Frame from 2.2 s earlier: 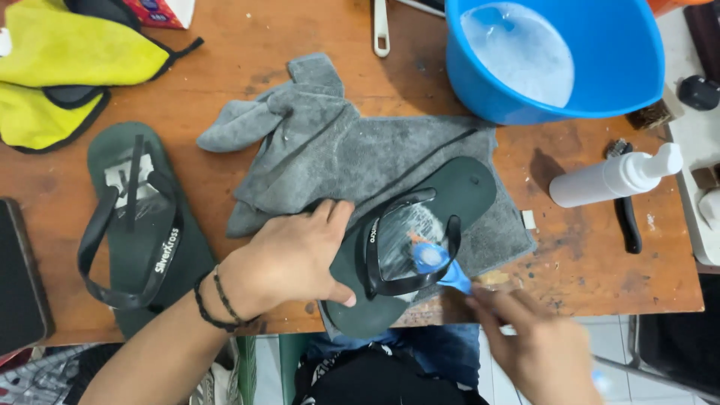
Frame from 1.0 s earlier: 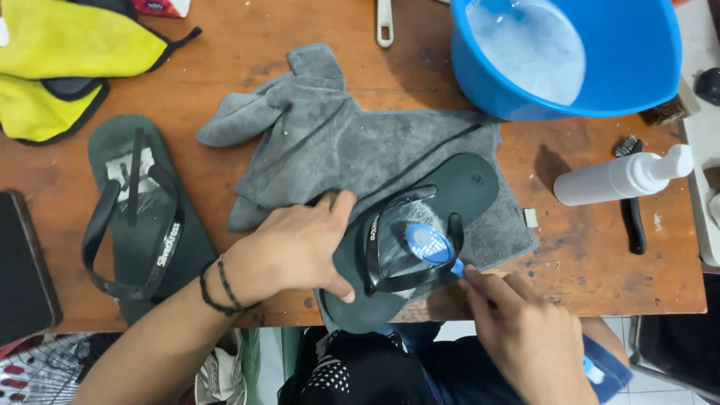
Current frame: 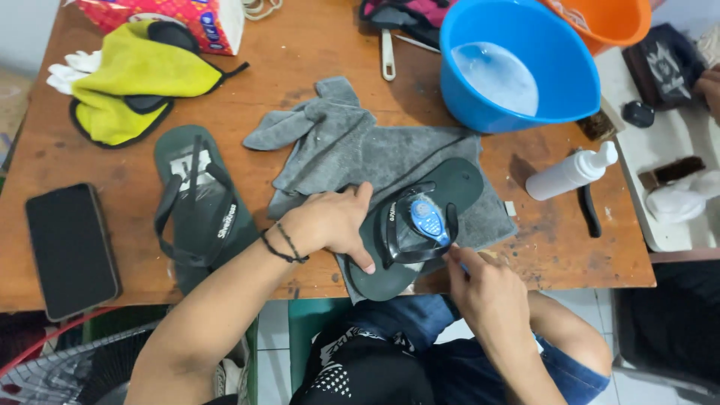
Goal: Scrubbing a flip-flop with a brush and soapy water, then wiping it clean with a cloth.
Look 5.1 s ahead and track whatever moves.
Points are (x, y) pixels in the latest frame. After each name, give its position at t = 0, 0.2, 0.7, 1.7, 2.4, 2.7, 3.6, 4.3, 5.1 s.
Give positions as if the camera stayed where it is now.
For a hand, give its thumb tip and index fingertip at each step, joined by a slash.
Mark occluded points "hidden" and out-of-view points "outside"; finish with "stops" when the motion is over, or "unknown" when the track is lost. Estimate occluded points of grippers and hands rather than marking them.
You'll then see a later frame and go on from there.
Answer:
dark green flip-flop with orange logo: (419, 226) (416, 226) (421, 222) (424, 223) (426, 226) (425, 226) (401, 237) (403, 246) (402, 245)
blue long-handled scrub brush: (459, 259) (461, 278) (480, 271) (482, 257) (559, 235) (523, 207) hidden (536, 218) (536, 218)
gray wiping cloth: (317, 144) (317, 144) (317, 144) (317, 144) (317, 144) (317, 144) (478, 218) (410, 202) (417, 208)
right hand: (450, 261)/(455, 256) (446, 280)/(450, 275) (472, 278)/(471, 269) (469, 261)/(474, 253) (556, 247)/(554, 217) (525, 214)/(525, 197) (531, 205)/(536, 184) (426, 235)/(414, 221) (423, 252)/(423, 248)

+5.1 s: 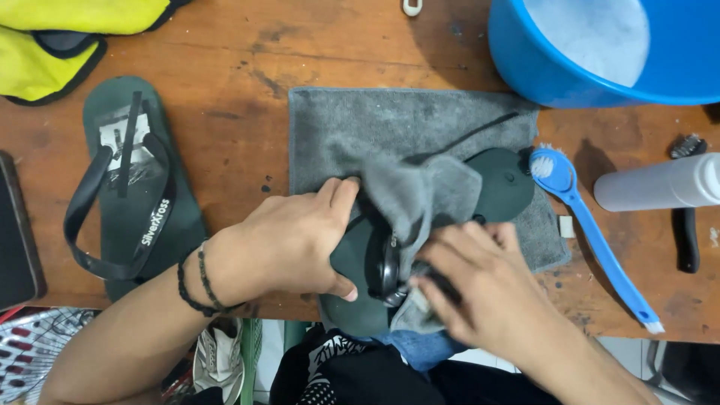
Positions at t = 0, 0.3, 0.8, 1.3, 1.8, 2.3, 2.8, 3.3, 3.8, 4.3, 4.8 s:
dark green flip-flop with orange logo: (394, 261) (395, 254) (401, 255) (416, 248) (394, 258) (389, 256) (393, 261) (386, 264) (386, 256) (391, 256) (418, 244)
gray wiping cloth: (422, 208) (449, 185) (438, 202) (485, 204) (412, 210) (433, 258) (437, 259) (412, 253) (417, 259) (432, 265) (530, 236)
left hand: (353, 303)/(352, 199) (352, 303)/(357, 190) (354, 302)/(357, 189) (354, 301)/(358, 183) (354, 308)/(349, 202) (354, 304)/(347, 217) (354, 306)/(348, 211) (353, 309)/(351, 219) (352, 309)/(347, 220) (351, 308)/(351, 214) (352, 305)/(352, 206)
right hand: (418, 281)/(421, 271) (449, 249)/(431, 237) (436, 266)/(432, 247) (513, 234)/(508, 204) (420, 276)/(402, 235) (477, 280)/(466, 294) (477, 277)/(466, 264) (423, 289)/(420, 281) (415, 283)/(426, 279) (448, 257)/(451, 232) (607, 271)/(603, 254)

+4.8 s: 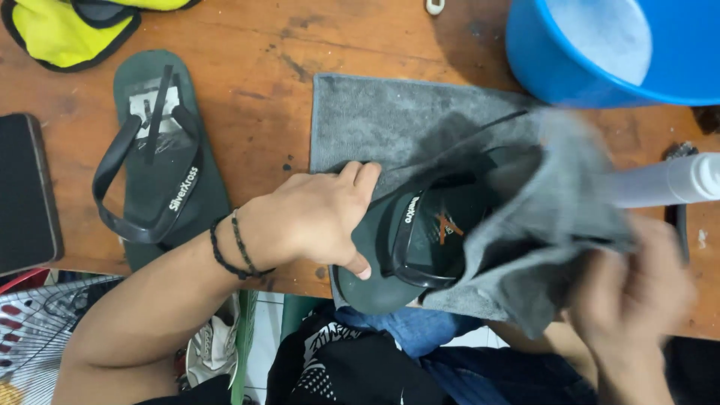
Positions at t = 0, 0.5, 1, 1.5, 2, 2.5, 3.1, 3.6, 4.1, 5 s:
dark green flip-flop with orange logo: (433, 227) (447, 224) (428, 211) (437, 193) (404, 181) stops
gray wiping cloth: (540, 225) (498, 243) (458, 260) (532, 344) (595, 343) (459, 299) (470, 300) (495, 323) (637, 140) (308, 9)
gray square towel with tag: (416, 135) (416, 135) (416, 135) (416, 135) (416, 135) (463, 191) (458, 188) (463, 188) (469, 190) (469, 190)
left hand: (369, 279)/(372, 187) (423, 306)/(437, 201) (407, 219)/(415, 197) (403, 205)/(392, 192) (439, 171)/(420, 159) (365, 120)/(361, 104) (443, 126)/(454, 121) (493, 103)/(501, 76) (383, 91)/(387, 82) (442, 222)/(453, 219)

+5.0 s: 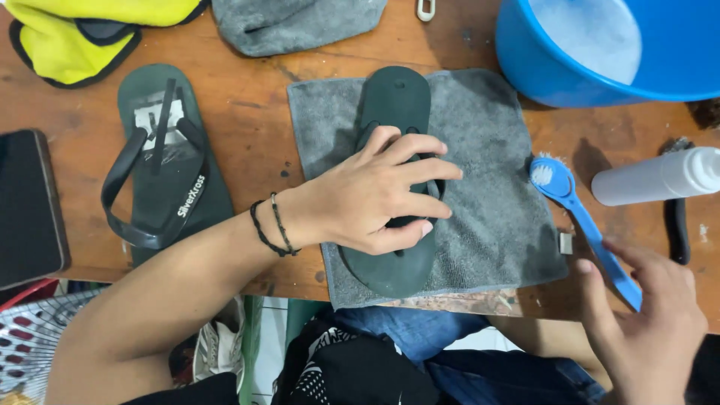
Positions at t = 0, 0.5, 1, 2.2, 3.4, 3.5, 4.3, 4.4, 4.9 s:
blue long-handled scrub brush: (592, 234) (592, 234) (592, 234) (592, 234) (606, 226) (621, 231) (654, 17) stops
white foam pump bottle: (660, 178) (660, 178) (484, 318) (490, 320) (681, 174) stops
left hand: (429, 221)/(440, 218) (420, 209)/(407, 213) (421, 205)/(435, 212) (376, 244)/(372, 223) (369, 228)/(432, 221) (372, 228)/(428, 222) (361, 215)/(427, 224) (361, 214)/(428, 224) (367, 224)/(428, 223)
right hand: (588, 261)/(613, 243) (651, 169)/(666, 186) (449, 336)/(491, 277) (462, 340)/(506, 271) (617, 273)/(627, 243) (634, 278)/(650, 245) (689, 33)/(644, 21) (690, 29)/(656, 16) (689, 29)/(646, 21)

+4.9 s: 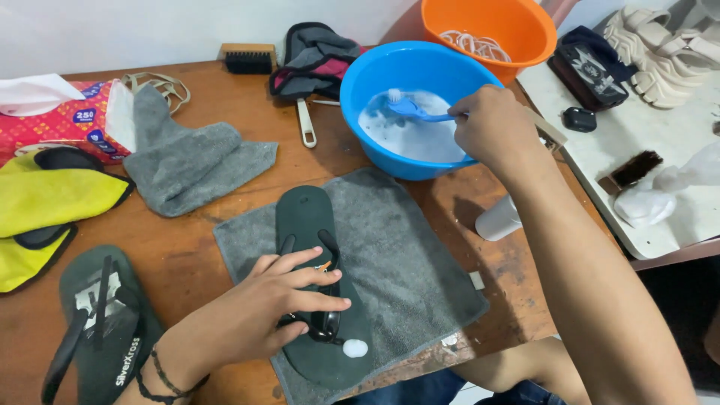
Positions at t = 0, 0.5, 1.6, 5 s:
blue long-handled scrub brush: (450, 117) (455, 103) (457, 118) hidden
right hand: (472, 118)/(449, 117) (484, 105)/(461, 103) (476, 115)/(459, 112) unknown

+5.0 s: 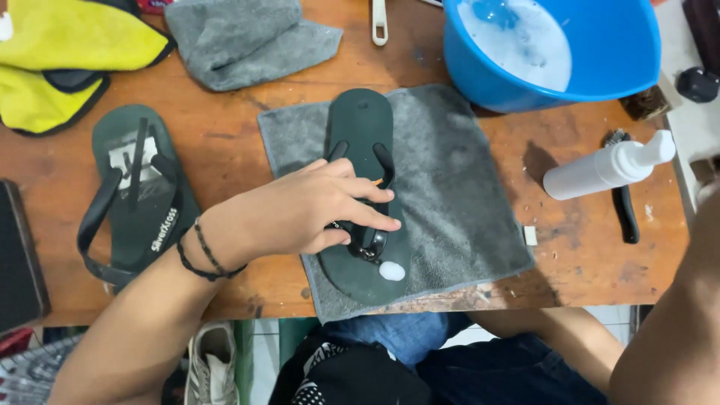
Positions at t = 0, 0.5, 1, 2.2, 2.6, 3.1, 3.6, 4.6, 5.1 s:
dark green flip-flop with orange logo: (362, 197) (361, 201) (360, 198) (379, 194) (381, 193) (380, 191) (383, 194) stops
blue long-handled scrub brush: hidden hidden (629, 190) (500, 251) (467, 268) (490, 258) (506, 248) (497, 245) (476, 267)
left hand: (346, 241)/(393, 227) (342, 246)/(394, 231) (342, 242)/(396, 229) (397, 230)/(383, 143) (404, 239)/(391, 158) (393, 225)/(389, 170) (403, 234)/(388, 174) stops

